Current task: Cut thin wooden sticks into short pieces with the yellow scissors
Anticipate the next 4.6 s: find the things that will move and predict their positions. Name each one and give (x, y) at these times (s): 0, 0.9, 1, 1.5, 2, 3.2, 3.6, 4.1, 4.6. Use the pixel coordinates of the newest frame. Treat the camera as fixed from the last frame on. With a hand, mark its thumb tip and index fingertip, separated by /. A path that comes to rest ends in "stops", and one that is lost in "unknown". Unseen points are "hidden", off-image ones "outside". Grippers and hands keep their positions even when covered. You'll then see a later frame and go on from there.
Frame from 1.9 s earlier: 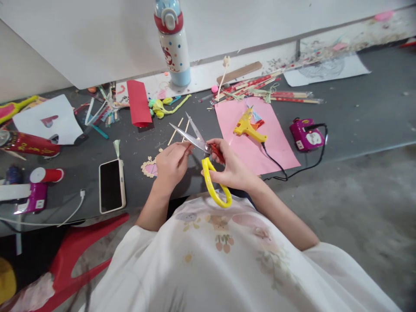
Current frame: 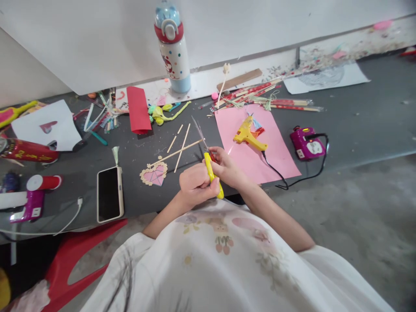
yellow and red handled scissors: (207, 155) (208, 163) (208, 164) (209, 165) (211, 166) stops
long thin wooden stick: (176, 153) (193, 153) stops
left hand: (219, 178)/(201, 191) (193, 160)/(197, 154) (192, 161)/(197, 156) (191, 161)/(195, 160) (194, 159)/(195, 163) (196, 157)/(197, 161) (197, 156)/(198, 159) (196, 156)/(193, 167) (196, 157)/(193, 169)
right hand: (205, 162)/(206, 151) (205, 176)/(206, 158) (205, 177)/(206, 158) (206, 181)/(207, 158) (206, 186)/(208, 159) (205, 184)/(209, 157) (205, 181)/(209, 159) (206, 185)/(210, 155) (206, 186)/(210, 156)

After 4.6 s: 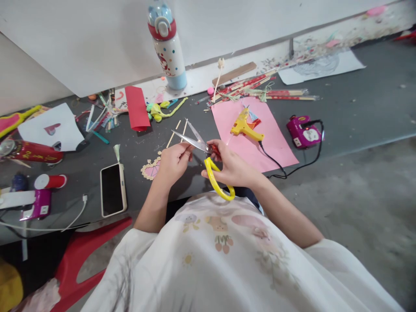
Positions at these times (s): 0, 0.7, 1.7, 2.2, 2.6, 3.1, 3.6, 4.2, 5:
long thin wooden stick: (190, 146) (171, 147) (185, 143) (188, 148) (187, 151) (186, 145) (177, 153) (176, 153) (190, 146)
left hand: (192, 147)/(190, 160) (210, 163)/(193, 172) (185, 147)/(186, 151) (186, 153)/(190, 148) (187, 152)/(191, 156) (189, 149)/(192, 147) (210, 175)/(213, 174) (208, 176)/(211, 174) (190, 151)/(194, 147)
right hand: (203, 174)/(206, 146) (200, 158)/(203, 146) (199, 160)/(204, 146) (198, 173)/(203, 145) (197, 179)/(202, 144) (200, 171)/(204, 143) (202, 161)/(209, 142) (203, 163)/(208, 143) (202, 174)/(207, 146)

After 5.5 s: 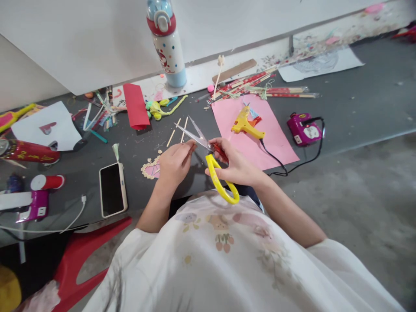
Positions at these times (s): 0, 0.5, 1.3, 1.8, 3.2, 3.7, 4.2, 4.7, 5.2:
yellow and red handled scissors: (211, 152) (209, 151) (205, 145) (205, 146) (214, 139) (215, 138) (216, 140) stops
long thin wooden stick: (193, 143) (193, 143) (177, 150) (176, 149) (182, 141) (179, 141) (174, 146) (166, 151) (167, 151)
left hand: (192, 149)/(195, 146) (193, 149)/(196, 146) (219, 161)/(204, 176) (218, 164)/(201, 176) (194, 133)/(194, 138) (190, 132)/(191, 135) (192, 138)/(189, 143) (194, 140)/(188, 146) (191, 140)/(192, 137)
right hand: (205, 174)/(208, 145) (208, 165)/(207, 147) (204, 155)/(205, 145) (204, 155)/(205, 144) (213, 141)/(215, 147) (214, 140)/(218, 147) (213, 144)/(217, 148) (214, 146)/(215, 147) (215, 147)/(215, 147)

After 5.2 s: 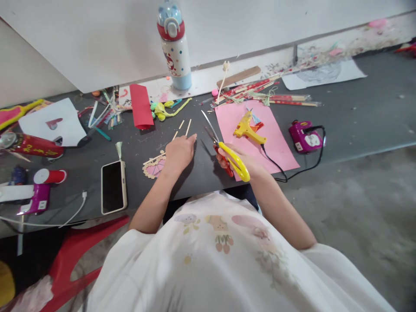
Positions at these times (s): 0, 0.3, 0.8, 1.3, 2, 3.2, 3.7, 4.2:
yellow and red handled scissors: (219, 145) (218, 145) (217, 148) (217, 147) (208, 155) stops
long thin wooden stick: (169, 152) (169, 152) (165, 152) (163, 154) (185, 136) (187, 147) stops
left hand: (193, 142)/(195, 139) (195, 140)/(192, 133) (192, 141)/(187, 148) (186, 139)/(185, 132) (189, 138)/(190, 144) (193, 144)/(192, 153) stops
right hand: (217, 150)/(217, 149) (216, 150)/(216, 150) (214, 152)/(216, 153) (215, 152)/(217, 152) (205, 161)/(206, 152) (202, 166)/(204, 150) (203, 166)/(205, 150) (205, 168)/(206, 155)

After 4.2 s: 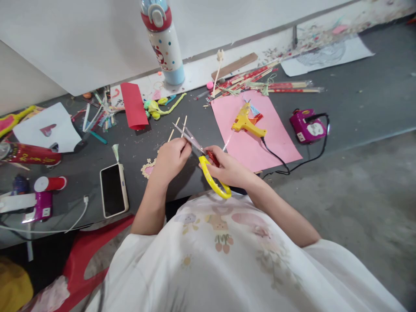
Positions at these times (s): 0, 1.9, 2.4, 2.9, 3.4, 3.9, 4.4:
yellow and red handled scissors: (203, 154) (206, 141) (205, 142) (204, 141) (209, 154) (213, 155) (213, 154)
long thin wooden stick: (183, 146) (172, 139) (171, 138) (172, 138) (185, 145) (191, 149) (192, 149)
left hand: (189, 144)/(188, 153) (225, 161)/(214, 174) (234, 171)/(227, 180) (223, 164)/(209, 179) (191, 145)/(192, 142) (192, 148)/(196, 155) (194, 147)/(195, 157)
right hand: (203, 167)/(203, 153) (201, 150)/(201, 144) (201, 146)/(197, 155) (201, 155)/(201, 143) (208, 166)/(207, 148) (208, 172)/(210, 145) (208, 169)/(210, 149)

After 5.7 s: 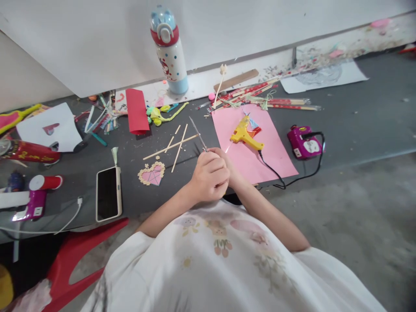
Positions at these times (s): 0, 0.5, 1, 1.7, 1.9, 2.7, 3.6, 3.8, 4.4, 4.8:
yellow and red handled scissors: (205, 148) (205, 147) (207, 156) (209, 166) (209, 167) (208, 165) (207, 155) (207, 155) (206, 163) (206, 166)
long thin wooden stick: hidden hidden (172, 147) (189, 156) (189, 158) (189, 156) (171, 152) (171, 151) (188, 152) (184, 156)
left hand: (225, 173)/(218, 184) (225, 176)/(226, 182) (212, 173)/(204, 188) (185, 162)/(190, 158) (188, 162)/(192, 162) (191, 157)/(192, 166) (221, 175)/(211, 189) (221, 175)/(212, 189) (187, 159)/(188, 152) (183, 162)/(189, 160)

